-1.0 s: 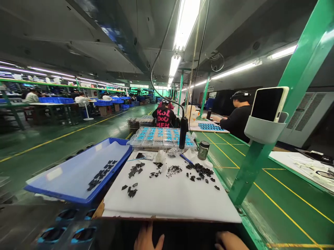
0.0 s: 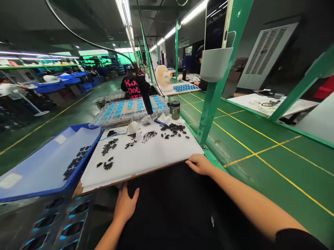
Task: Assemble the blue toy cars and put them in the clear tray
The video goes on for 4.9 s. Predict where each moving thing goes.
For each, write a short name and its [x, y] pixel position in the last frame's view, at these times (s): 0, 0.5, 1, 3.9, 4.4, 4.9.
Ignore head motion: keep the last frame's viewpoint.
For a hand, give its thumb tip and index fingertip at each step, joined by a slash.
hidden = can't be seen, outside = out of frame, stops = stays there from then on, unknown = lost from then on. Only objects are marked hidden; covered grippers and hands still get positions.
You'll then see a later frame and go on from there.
left hand: [136, 186]/[126, 180] [132, 188]/[122, 183] [124, 196]/[113, 191] outside outside outside
right hand: [186, 162]/[190, 167] [188, 177]/[189, 176] [186, 172]/[186, 174] unknown

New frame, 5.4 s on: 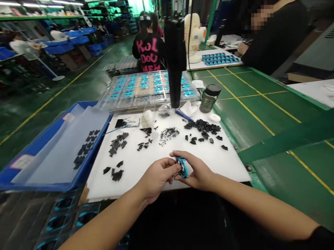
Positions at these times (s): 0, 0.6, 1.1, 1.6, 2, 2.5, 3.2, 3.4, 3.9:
blue toy car body shell: [182, 167] [187, 154] [187, 154] [188, 154] [190, 158] [183, 158] stops
left hand: [181, 164]/[177, 169] [162, 154]/[165, 151] [163, 156]/[162, 162] [163, 155]/[162, 162] [162, 155]/[162, 162] [162, 154]/[162, 161] [158, 153]/[159, 159] [157, 153]/[159, 159] [131, 144]/[138, 145]
right hand: [176, 180]/[174, 151] [190, 142]/[176, 147] [191, 142]/[178, 147] [192, 143]/[182, 148] [188, 149]/[185, 151] [189, 144]/[178, 143] stops

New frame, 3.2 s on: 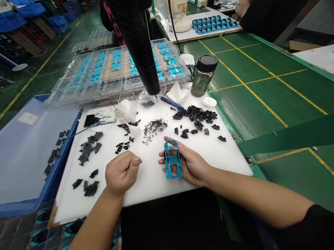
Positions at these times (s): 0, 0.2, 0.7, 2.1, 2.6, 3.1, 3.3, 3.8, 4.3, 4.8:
dark grey plastic insert: hidden hidden hidden hidden hidden hidden hidden [194, 214] [187, 227] [178, 243]
dark grey plastic insert: hidden hidden hidden hidden hidden hidden [111, 166] [123, 172] stops
dark grey plastic insert: hidden hidden hidden hidden hidden [33, 165] [120, 166] [127, 156] stops
left hand: [138, 157]/[141, 164] [137, 157]/[140, 164] [86, 157]/[105, 153] [63, 165]/[60, 160] [58, 161]/[57, 160] [33, 170]/[33, 160] [102, 173]/[107, 159] [117, 185]/[115, 169] [193, 212]/[200, 205] [165, 235]/[172, 234]

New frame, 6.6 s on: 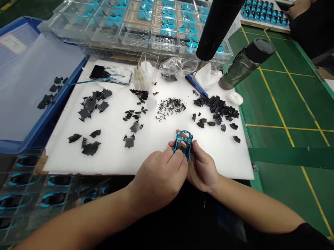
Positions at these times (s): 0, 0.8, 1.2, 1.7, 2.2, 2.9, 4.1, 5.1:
blue toy car body shell: [182, 147] [182, 148] [182, 148] [181, 149] [184, 161] [177, 157] stops
dark grey plastic insert: [181, 149] [181, 149] [181, 149] [181, 149] [184, 161] [182, 157] stops
left hand: [180, 161]/[183, 160] [178, 159]/[183, 158] [178, 159]/[183, 158] [177, 168]/[186, 154] [172, 148]/[180, 134] [164, 150]/[172, 134] [163, 155]/[168, 136] [169, 158]/[170, 136]
right hand: [192, 137]/[177, 133] [192, 138]/[178, 132] [191, 139]/[179, 133] [191, 138]/[178, 133] [189, 138]/[170, 149] [178, 159]/[172, 159] [178, 167]/[174, 161] [179, 156]/[178, 159]

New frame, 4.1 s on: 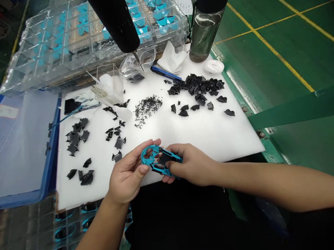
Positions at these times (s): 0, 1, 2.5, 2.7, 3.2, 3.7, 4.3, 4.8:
blue toy car body shell: [160, 160] [160, 160] [160, 158] [164, 153] [163, 154] [167, 153] [174, 152] [197, 120]
left hand: [146, 163]/[146, 141] [148, 166]/[145, 142] [143, 150]/[147, 141] [151, 137]/[147, 146] [150, 135]/[147, 149] [159, 130]/[159, 138] [201, 130]/[204, 123] [176, 133]/[190, 102]
right hand: [167, 169]/[161, 164] [165, 157]/[164, 161] [169, 167]/[159, 168] [170, 157]/[155, 165] [168, 155]/[154, 167] [169, 139]/[153, 162] [176, 158]/[158, 158] [195, 137]/[173, 129]

